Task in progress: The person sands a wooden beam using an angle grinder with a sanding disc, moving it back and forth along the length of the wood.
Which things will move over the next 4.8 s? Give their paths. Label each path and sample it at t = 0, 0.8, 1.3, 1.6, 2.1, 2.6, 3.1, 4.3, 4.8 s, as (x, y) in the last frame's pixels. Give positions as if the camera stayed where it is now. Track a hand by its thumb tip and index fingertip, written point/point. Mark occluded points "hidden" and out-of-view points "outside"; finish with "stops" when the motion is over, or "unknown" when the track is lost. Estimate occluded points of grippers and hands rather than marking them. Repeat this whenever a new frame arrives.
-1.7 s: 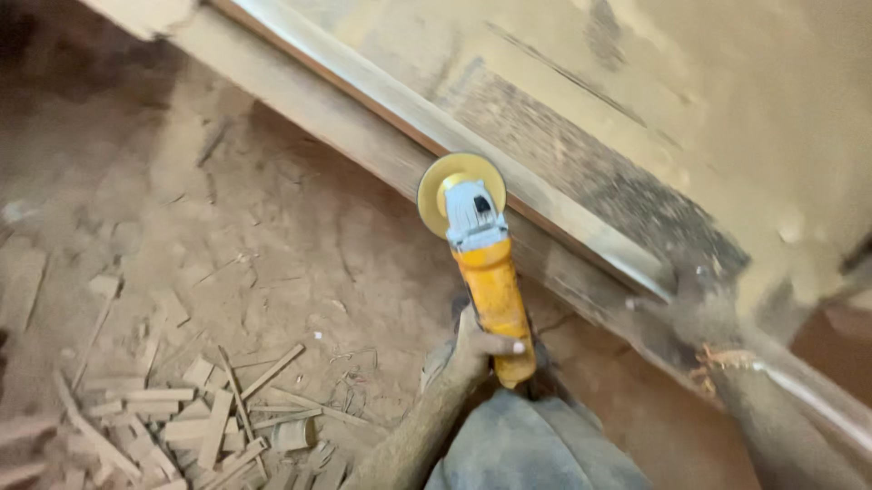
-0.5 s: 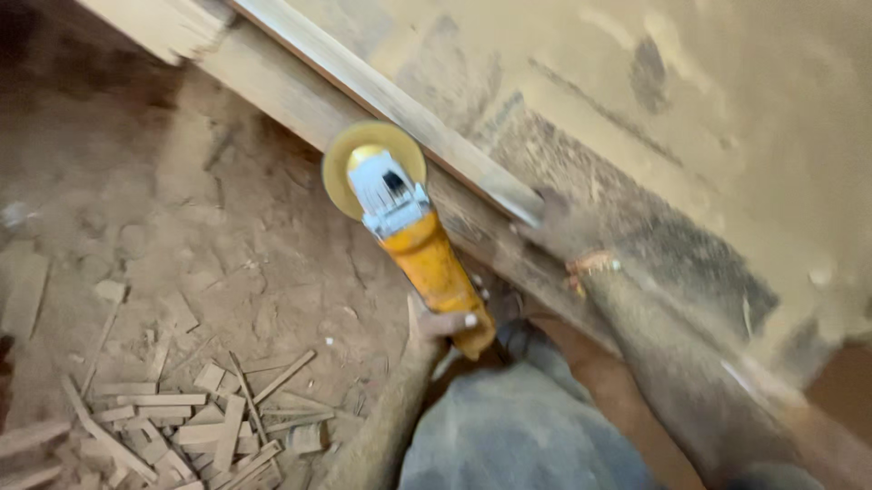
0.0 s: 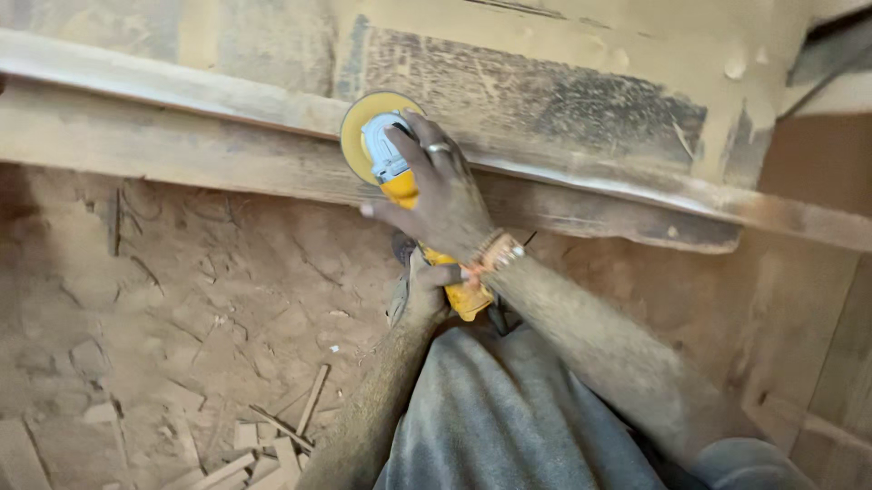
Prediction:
yellow angle grinder with sanding disc: (413, 207) (618, 213) (724, 229) (769, 239) (625, 204) (667, 226) (762, 252) (754, 254) (773, 262)
left hand: (462, 271)/(465, 239) (630, 276)/(631, 254) (722, 291)/(722, 274) (764, 298)/(762, 284) (624, 261)/(624, 245) (657, 276)/(659, 273) (756, 300)/(755, 299) (731, 300)/(733, 292) (753, 311)/(754, 307)
right hand: (375, 211)/(396, 130) (604, 175)/(638, 117) (717, 185)/(758, 137) (769, 184)/(822, 143) (623, 152)/(655, 112) (674, 170)/(710, 133) (775, 197)/(811, 158) (764, 207)/(798, 166) (785, 208)/(829, 172)

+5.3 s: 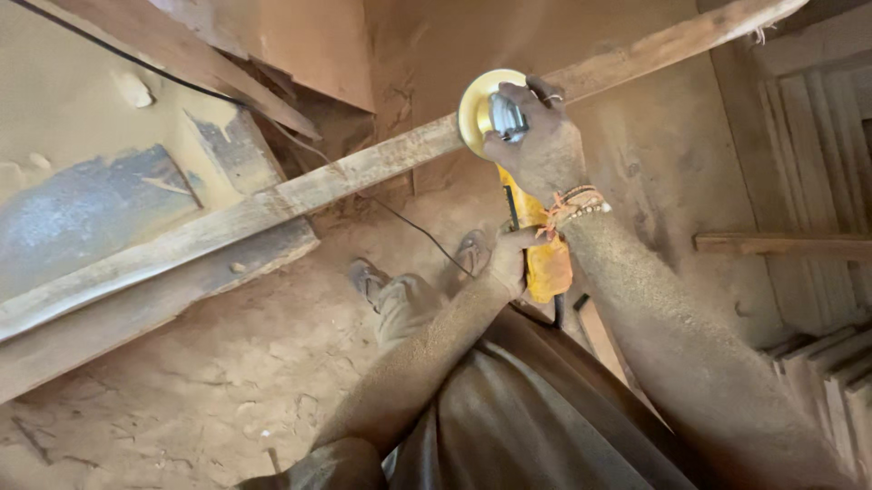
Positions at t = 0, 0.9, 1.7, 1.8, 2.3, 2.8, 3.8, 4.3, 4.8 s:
yellow angle grinder with sanding disc: (522, 186) (563, 202) (558, 200) (560, 200) (577, 199) (585, 190) (705, 149) (817, 81) (839, 74)
left hand: (546, 235)/(552, 226) (603, 249)/(598, 227) (599, 253)/(601, 222) (600, 253)/(601, 221) (613, 255)/(618, 227) (617, 247)/(627, 234) (723, 214)/(724, 194) (840, 139)/(839, 127) (864, 131)/(866, 117)
right hand: (490, 140)/(505, 89) (527, 189)/(551, 116) (522, 191)/(549, 118) (521, 189)/(549, 118) (538, 180)/(576, 114) (548, 169)/(585, 104) (699, 98)/(739, 55) (831, 10)/outside (853, 6)/outside

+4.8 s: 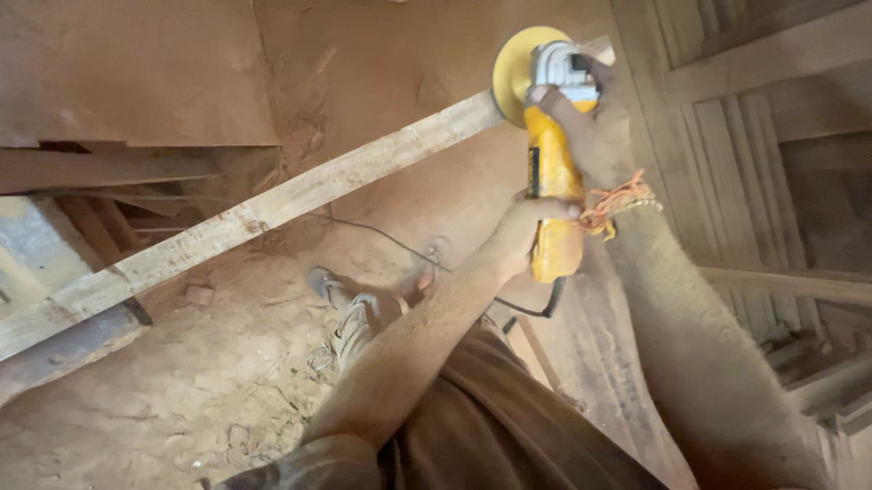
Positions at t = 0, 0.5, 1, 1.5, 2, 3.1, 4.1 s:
yellow angle grinder with sanding disc: (553, 155) (576, 160) (456, 194) (463, 199) (391, 219) (230, 253) outside
long wooden beam: (82, 301) (82, 301) (82, 301) (82, 301) (82, 301) (82, 301) outside
left hand: (572, 211)/(583, 197) (594, 214)/(603, 201) (490, 248)/(497, 230) (493, 253)/(503, 234) (431, 266)/(442, 250) (283, 282)/(294, 259) outside
right hand: (545, 95)/(582, 63) (568, 95)/(600, 52) (418, 148)/(436, 96) (424, 152)/(450, 107) (340, 179)/(346, 135) (155, 226)/(148, 182) outside

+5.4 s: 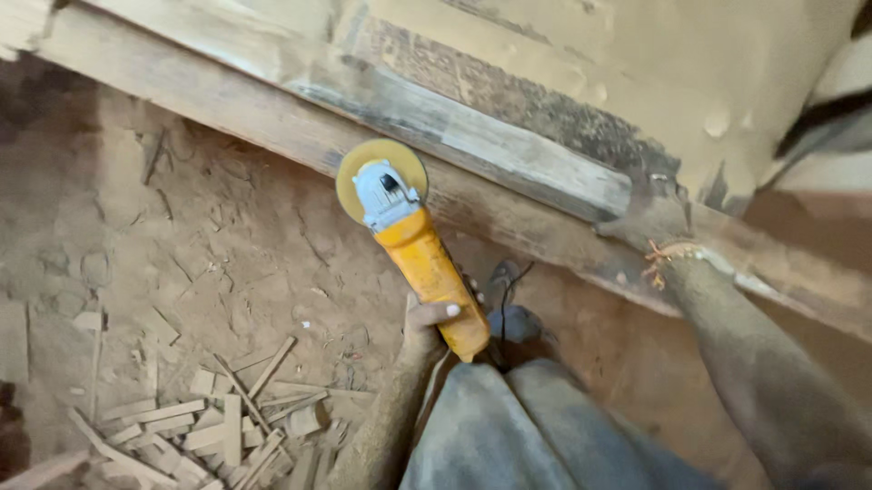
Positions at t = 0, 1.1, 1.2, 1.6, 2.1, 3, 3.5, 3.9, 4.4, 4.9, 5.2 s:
yellow angle grinder with sanding disc: (413, 249) (606, 264) (620, 267) (687, 296) (765, 340) (631, 275) (702, 307) (773, 351) (840, 359) (706, 313) (690, 298)
long wooden beam: (538, 163) (547, 182) stops
left hand: (451, 310)/(458, 270) (600, 326)/(604, 312) (613, 328)/(615, 316) (677, 353)/(680, 341) (754, 393)/(756, 383) (636, 330)/(643, 319) (699, 365)/(704, 358) (761, 409)/(763, 397) (830, 420)/(831, 408) (701, 369)/(702, 356) (687, 355)/(689, 345)
right hand: (594, 232)/(632, 168) (599, 224)/(654, 189) (611, 227)/(669, 191) (687, 252)/(730, 222) (772, 291)/(817, 270) (619, 239)/(658, 209) (710, 268)/(752, 245) (785, 310)/(822, 291) (847, 320)/outside (691, 274)/(731, 240) (682, 260)/(718, 225)

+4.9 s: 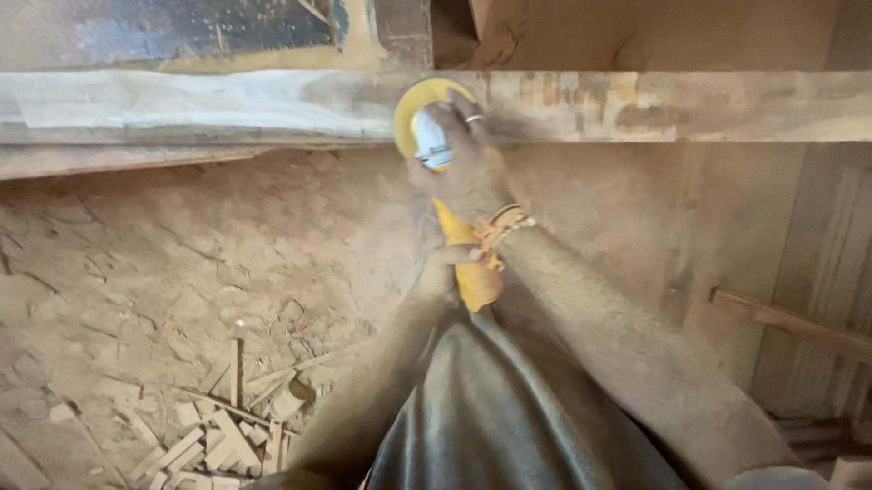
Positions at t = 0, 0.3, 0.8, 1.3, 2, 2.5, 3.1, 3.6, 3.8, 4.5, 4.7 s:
yellow angle grinder with sanding disc: (454, 195) (436, 186) (501, 176) (546, 164) (659, 137) (747, 138) (660, 136) (548, 156) (491, 163) (480, 173) (499, 168)
left hand: (475, 253)/(486, 235) (461, 244)/(472, 229) (518, 236)/(526, 222) (558, 227)/(567, 217) (668, 201)/(677, 188) (752, 197)/(760, 190) (673, 198)/(685, 182) (578, 214)/(582, 199) (520, 215)/(530, 198) (510, 223)/(533, 211) (526, 222)/(546, 211)
right hand: (415, 162)/(429, 107) (400, 150)/(411, 95) (477, 134)/(497, 88) (524, 119)/(550, 67) (655, 77)/(696, 30) (771, 69)/(819, 27) (655, 78)/(687, 28) (525, 105)/(542, 53) (449, 124)/(478, 59) (434, 141)/(477, 79) (457, 136)/(500, 76)

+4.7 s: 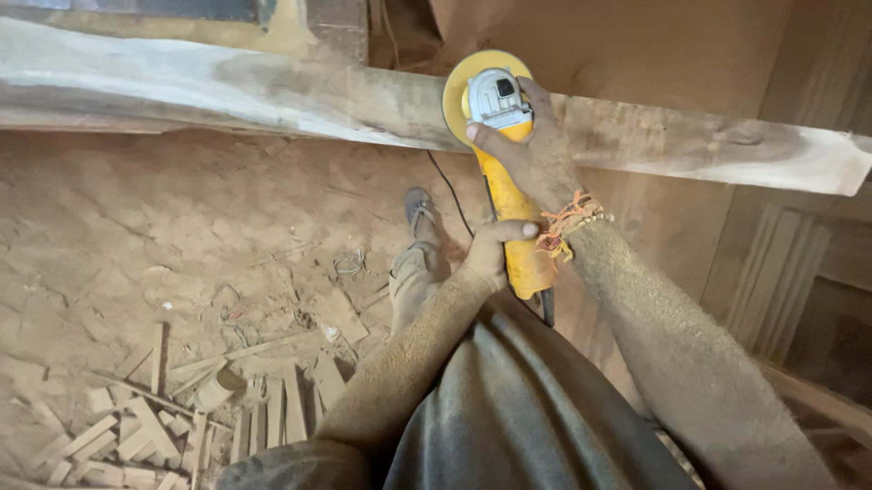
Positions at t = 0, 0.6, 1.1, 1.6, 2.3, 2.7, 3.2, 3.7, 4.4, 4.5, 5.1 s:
yellow angle grinder with sanding disc: (508, 173) (529, 173) (538, 167) (552, 165) (624, 176) (589, 186) (607, 193) (615, 215) (703, 211) (718, 207) (657, 215)
left hand: (528, 229)/(547, 221) (547, 231)/(560, 221) (554, 233)/(566, 221) (565, 234)/(582, 226) (631, 244)/(638, 230) (578, 254)/(589, 245) (587, 251)/(595, 246) (593, 273)/(599, 268) (691, 273)/(691, 267) (707, 268)/(707, 264) (657, 275)/(655, 261)
right hand: (474, 135)/(520, 82) (504, 129)/(547, 85) (512, 124)/(540, 86) (529, 123)/(582, 76) (627, 125)/(666, 92) (604, 136)/(640, 113) (631, 139)/(666, 123) (643, 167)/(683, 155) (740, 165)/(771, 146) (757, 159)/(789, 139) (660, 168)/(688, 127)

